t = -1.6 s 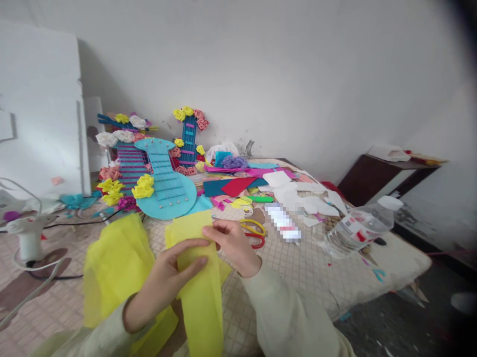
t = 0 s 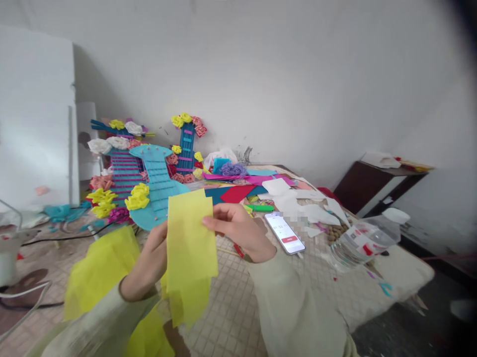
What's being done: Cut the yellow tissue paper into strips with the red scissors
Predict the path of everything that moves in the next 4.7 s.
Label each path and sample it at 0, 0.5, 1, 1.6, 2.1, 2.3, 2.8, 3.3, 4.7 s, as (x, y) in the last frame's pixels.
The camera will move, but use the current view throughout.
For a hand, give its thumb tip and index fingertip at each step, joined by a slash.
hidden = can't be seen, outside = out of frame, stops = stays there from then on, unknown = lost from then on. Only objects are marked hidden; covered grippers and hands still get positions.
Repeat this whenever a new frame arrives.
long yellow tissue paper strip: (189, 293) (188, 276) (190, 272) (191, 275) (182, 259) stops
small yellow tissue paper piece: (192, 238) (192, 228) (195, 226) (196, 227) (174, 207) stops
left hand: (193, 228)/(198, 222) (194, 220)/(194, 209) unknown
right hand: (202, 220)/(204, 224) (193, 212)/(196, 205) (196, 208)/(200, 211) (196, 208)/(198, 209) (184, 233)/(187, 237) (184, 237)/(187, 240) (184, 229)/(189, 236) stops

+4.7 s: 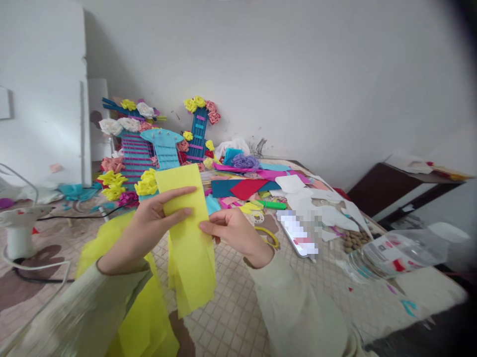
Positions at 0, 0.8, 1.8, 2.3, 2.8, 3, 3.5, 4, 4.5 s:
red and yellow handled scissors: (268, 236) (268, 236) (252, 241) (251, 241) (270, 241) (286, 245) (290, 252) stops
long yellow tissue paper strip: (192, 256) (193, 260) (193, 261) (189, 261) (188, 263) (191, 271) (205, 272) (210, 272) (213, 274)
small yellow tissue paper piece: (183, 199) (178, 201) (184, 205) (180, 202) (181, 204) (186, 207) (202, 207) (208, 209) (211, 211)
left hand: (196, 208)/(196, 189) (194, 209)/(190, 186) (200, 214)/(195, 191) (196, 214)/(193, 188) (197, 217)/(195, 190) (202, 221)/(200, 192) (217, 222)/(215, 191) (224, 228)/(222, 197) (224, 228)/(226, 199)
right hand: (198, 224)/(200, 233) (200, 256)/(201, 248) (259, 257)/(260, 245) (256, 252)/(253, 238) (269, 264)/(266, 237) (295, 267)/(279, 246) (306, 278)/(287, 257) (299, 263)/(287, 254) (304, 259)/(288, 258)

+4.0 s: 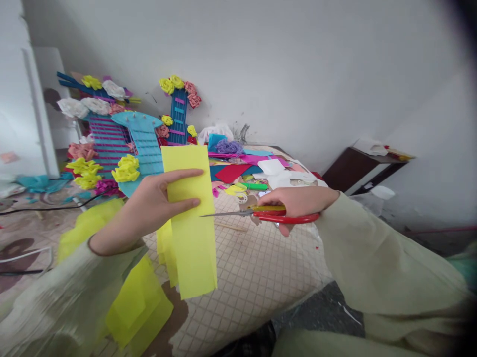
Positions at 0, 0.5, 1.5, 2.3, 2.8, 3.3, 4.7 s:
red and yellow handled scissors: (261, 212) (260, 214) (260, 214) (259, 214) (259, 215) (269, 193) (215, 196)
long yellow tissue paper strip: (194, 236) (196, 238) (199, 238) (199, 238) (199, 237) (193, 240) (120, 186)
small yellow tissue paper piece: (189, 183) (192, 186) (195, 186) (195, 187) (196, 187) (191, 188) (197, 211)
left hand: (204, 198)/(202, 173) (205, 199)/(206, 175) (207, 199)/(208, 175) (208, 200)/(208, 176) (208, 201)/(208, 176) (204, 199)/(203, 179) (131, 164)/(118, 148)
right hand: (271, 224)/(262, 220) (275, 220)/(263, 222) (280, 221)/(264, 224) (275, 224)/(270, 226) (275, 222)/(266, 224) (261, 212)/(267, 208) (205, 198)/(207, 206)

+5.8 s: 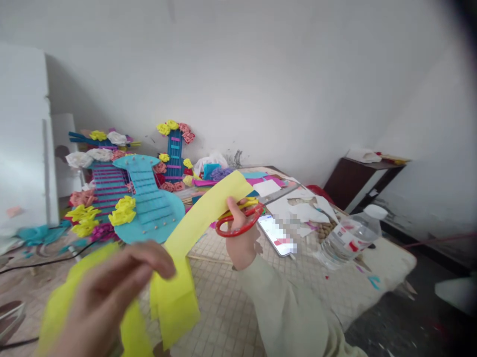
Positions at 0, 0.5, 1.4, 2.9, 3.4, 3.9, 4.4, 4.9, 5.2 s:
red and yellow handled scissors: (253, 209) (258, 210) (178, 250) hidden (188, 241) stops
long yellow tissue paper strip: (201, 218) (214, 195) (86, 193) (121, 211) stops
left hand: (148, 257)/(160, 256) (192, 206)/(204, 199) (112, 181)/(109, 164) (144, 200)/(137, 177) (139, 199)/(143, 179) (145, 200)/(147, 179) (142, 200)/(150, 179) (135, 199)/(144, 179) (137, 197)/(147, 176)
right hand: (232, 198)/(240, 202) (241, 193)/(245, 193) (156, 285)/(170, 267) unknown

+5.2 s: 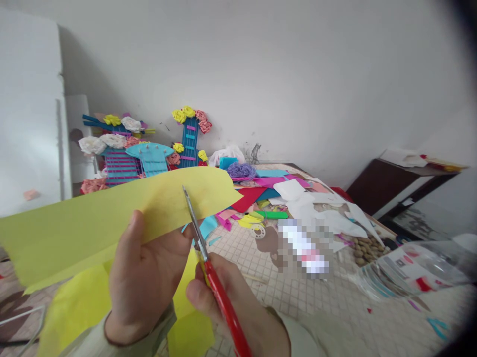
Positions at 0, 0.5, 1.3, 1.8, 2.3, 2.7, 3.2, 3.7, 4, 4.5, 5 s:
long yellow tissue paper strip: (118, 220) (120, 216) (135, 203) (131, 206) (146, 201) (149, 207) (144, 211) stops
left hand: (144, 203)/(158, 173) (145, 203)/(154, 172) (140, 202)/(142, 175) (142, 212)/(128, 182) (149, 203)/(151, 184) (154, 207)/(164, 186) (149, 208)/(156, 183) (151, 208)/(163, 180) stops
right hand: (180, 285)/(206, 289) (174, 285)/(205, 289) (167, 297)/(199, 289) (166, 301)/(199, 289) (174, 298)/(203, 292) (193, 288)/(209, 288) (195, 285)/(208, 288) (195, 284)/(218, 287) (195, 279)/(213, 286) stops

